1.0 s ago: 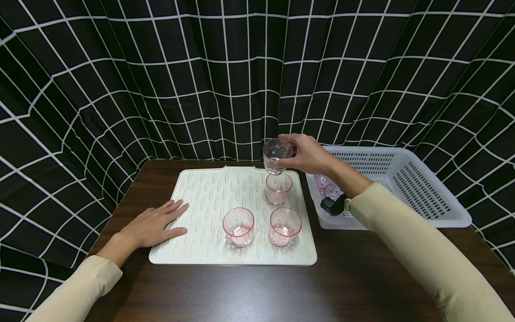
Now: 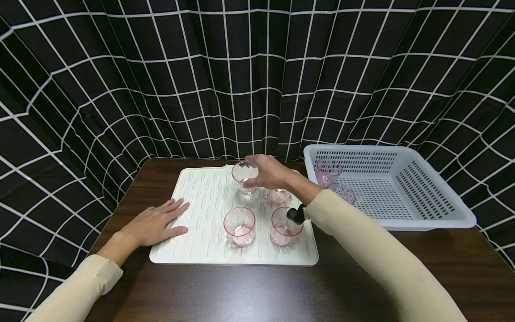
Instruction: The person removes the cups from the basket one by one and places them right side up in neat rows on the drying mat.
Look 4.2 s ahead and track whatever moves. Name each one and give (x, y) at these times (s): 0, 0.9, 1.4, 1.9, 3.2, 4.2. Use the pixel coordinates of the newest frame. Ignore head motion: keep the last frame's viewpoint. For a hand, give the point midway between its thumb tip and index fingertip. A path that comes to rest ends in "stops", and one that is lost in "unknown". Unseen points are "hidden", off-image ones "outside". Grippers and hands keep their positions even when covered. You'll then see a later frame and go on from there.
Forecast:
clear pink cup: (245, 178) (238, 186) stops
right hand: (249, 172) (243, 179) (252, 163) (302, 148) (345, 193) (343, 195)

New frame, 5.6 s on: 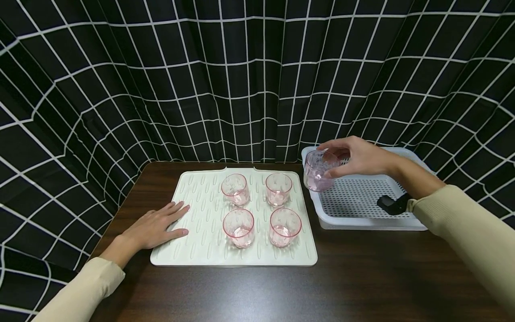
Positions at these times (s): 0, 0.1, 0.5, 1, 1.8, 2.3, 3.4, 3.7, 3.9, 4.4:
clear pink cup: (320, 170) (312, 171) (270, 176) (222, 193) (198, 218) stops
right hand: (327, 163) (318, 164) (274, 171) (226, 190) (201, 214) (199, 219) (309, 148) (324, 156) (328, 162) (332, 168)

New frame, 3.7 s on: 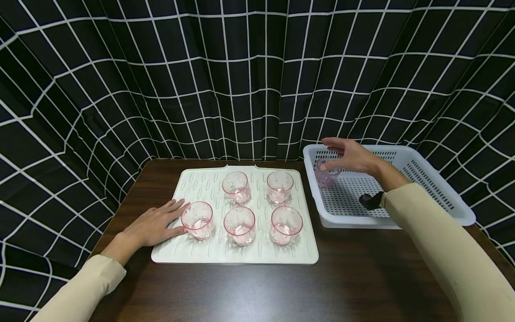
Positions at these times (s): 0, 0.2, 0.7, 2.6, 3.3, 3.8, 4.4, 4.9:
clear pink cup: (327, 174) (327, 174) (327, 174) (270, 146) (213, 160) (205, 173) (203, 185) (205, 186)
right hand: (326, 154) (330, 160) (334, 166) (278, 140) (219, 155) (209, 169) (206, 178) (208, 179)

